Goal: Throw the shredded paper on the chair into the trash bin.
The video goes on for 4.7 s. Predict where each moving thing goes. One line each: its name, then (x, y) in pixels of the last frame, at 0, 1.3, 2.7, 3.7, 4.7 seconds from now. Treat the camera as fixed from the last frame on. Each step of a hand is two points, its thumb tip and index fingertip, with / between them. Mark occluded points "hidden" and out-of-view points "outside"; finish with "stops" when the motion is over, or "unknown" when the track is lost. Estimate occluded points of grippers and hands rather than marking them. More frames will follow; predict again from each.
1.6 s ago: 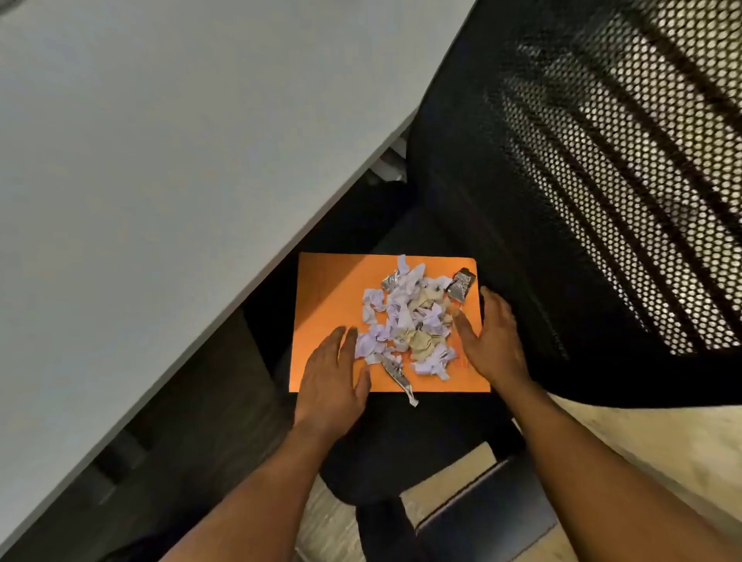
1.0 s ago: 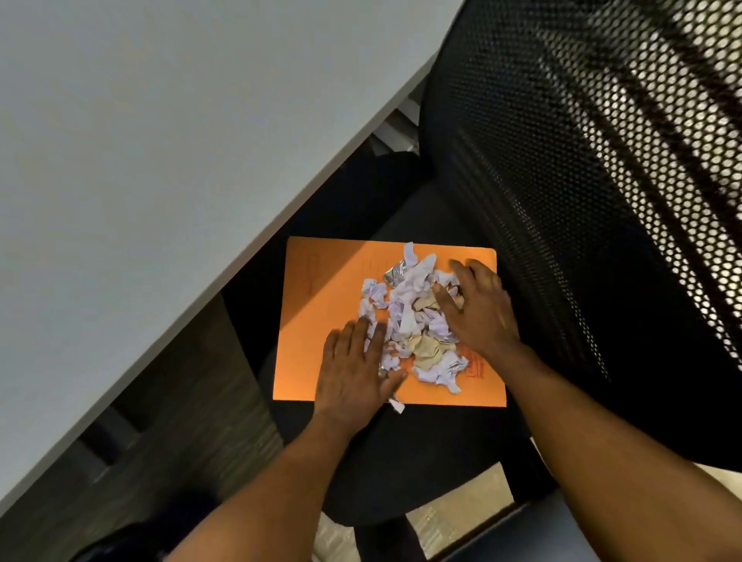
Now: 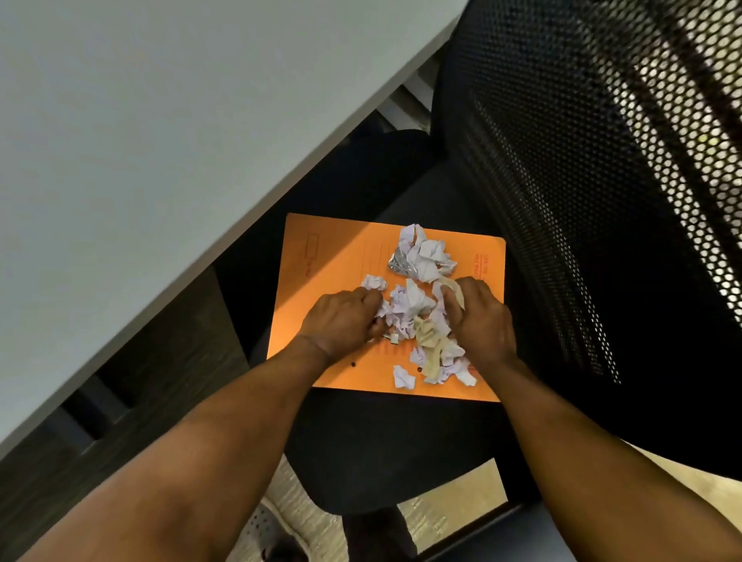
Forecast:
handful of white paper scraps with foil: (369, 315) (151, 529) (167, 519) stops
handful of white and beige paper scraps: (450, 295) (170, 469) (155, 508) stops
handful of yellow and white paper scraps: (438, 351) (438, 351) (438, 351) (438, 351) (421, 341)
left hand: (378, 319)/(366, 305) outside outside outside (402, 356)/(422, 296)
right hand: (446, 291)/(459, 290) outside outside outside/(56, 552) (389, 363)/(441, 304)

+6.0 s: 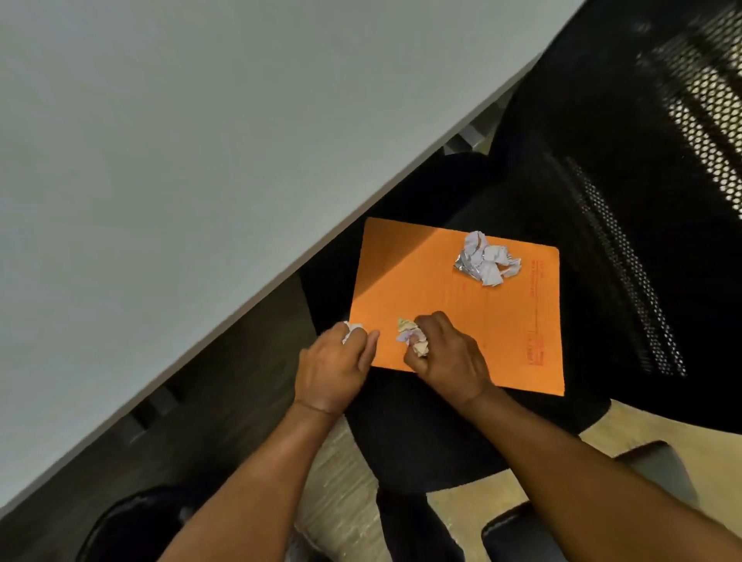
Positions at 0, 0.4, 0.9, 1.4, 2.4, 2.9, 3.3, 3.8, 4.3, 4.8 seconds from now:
handful of white paper scraps: (351, 333) (202, 472) outside (190, 530) stops
handful of yellow and white paper scraps: (413, 337) (259, 431) (172, 553) (201, 520) stops
clump of crumpled white paper and foil: (487, 260) (487, 260) (487, 260) (487, 260) (487, 260) (487, 260) (487, 260) (487, 260) (466, 298) (461, 320)
left hand: (372, 332)/(354, 350) (161, 503)/(166, 524) outside outside outside outside/(196, 544) (355, 426)/(345, 381) (477, 305)/(478, 235) (464, 299)/(458, 269) (455, 323)/(448, 314)
right hand: (408, 347)/(414, 328) (203, 483)/(208, 456) outside outside outside outside/(244, 485) (404, 391)/(431, 349) (486, 276)/(517, 248) (476, 308)/(491, 294) (472, 331)/(470, 316)

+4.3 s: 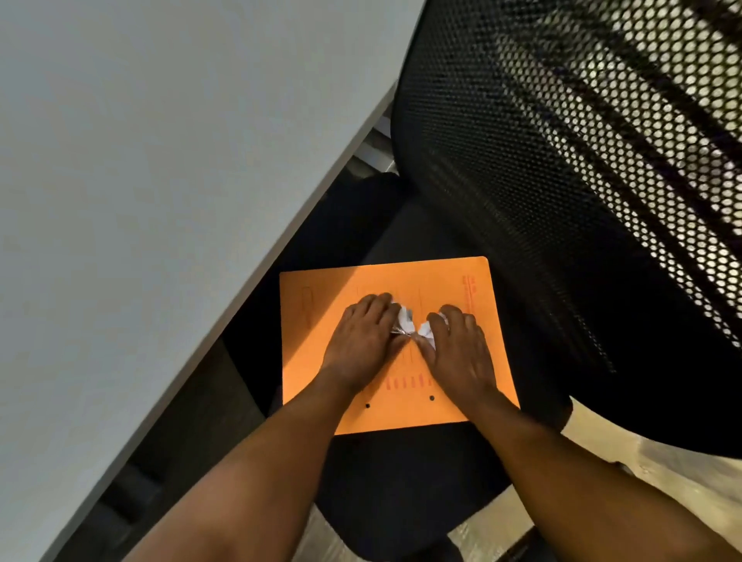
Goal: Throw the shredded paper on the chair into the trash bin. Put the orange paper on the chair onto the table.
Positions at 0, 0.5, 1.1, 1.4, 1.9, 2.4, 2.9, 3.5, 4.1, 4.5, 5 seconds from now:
clump of crumpled white paper and foil: (414, 326) (417, 346) (237, 474) outside outside outside stops
left hand: (405, 335)/(394, 302) (403, 362)/(394, 351) (184, 537)/(179, 549) outside outside outside outside outside (299, 517)/(275, 475) (339, 420)/(339, 429) (339, 433)/(343, 429)
right hand: (421, 340)/(434, 320) (423, 364)/(418, 348) (190, 528)/(193, 508) outside outside outside outside outside (272, 496)/(285, 437) (371, 338)/(382, 288) (416, 317)/(428, 266)

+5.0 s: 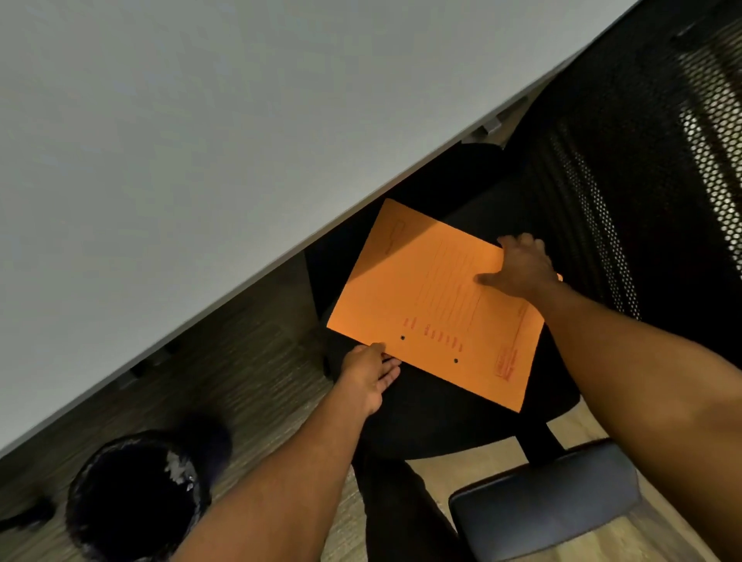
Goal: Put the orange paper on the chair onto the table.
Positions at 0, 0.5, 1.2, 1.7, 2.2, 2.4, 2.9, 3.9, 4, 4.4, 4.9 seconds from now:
orange paper folder: (446, 301) (424, 352) (296, 420) (27, 470) outside outside outside outside outside outside outside
left hand: (383, 348)/(388, 346) (339, 377)/(348, 373) (164, 511)/(153, 488) outside outside outside outside outside outside outside outside
right hand: (478, 279)/(503, 241) (479, 323)/(494, 301) (440, 401)/(431, 392) (166, 420)/(162, 335) outside/(11, 66) outside outside outside outside outside outside

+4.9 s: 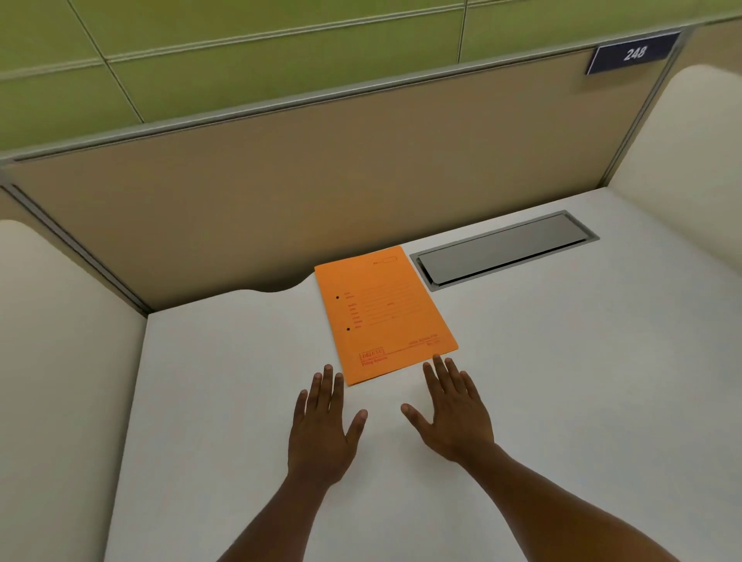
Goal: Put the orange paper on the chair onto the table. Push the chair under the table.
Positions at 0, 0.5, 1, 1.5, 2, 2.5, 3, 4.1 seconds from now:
left hand: (361, 409)/(335, 374) outside/(305, 523) outside unknown
right hand: (406, 404)/(431, 359) outside/(446, 486) outside unknown

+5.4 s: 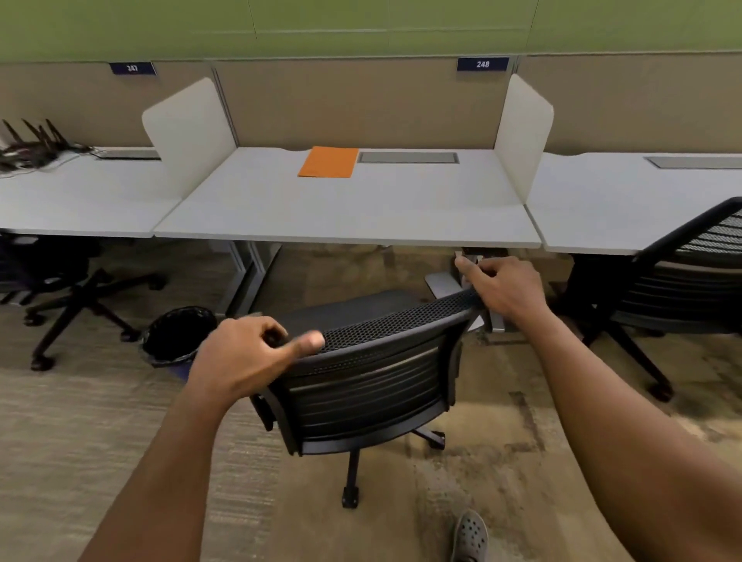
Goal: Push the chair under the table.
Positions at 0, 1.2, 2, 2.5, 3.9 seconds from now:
black mesh-back office chair: (365, 377) (328, 360) (300, 280) (300, 249) (307, 214)
left hand: (317, 335)/(281, 349) (212, 264)/(192, 261) (210, 198)/(198, 214) (226, 163)/(217, 175) (258, 148)/(251, 151)
right hand: (460, 256)/(467, 278) (380, 252)/(398, 241) (339, 193)/(356, 218) (340, 174)/(356, 200) (362, 154)/(381, 148)

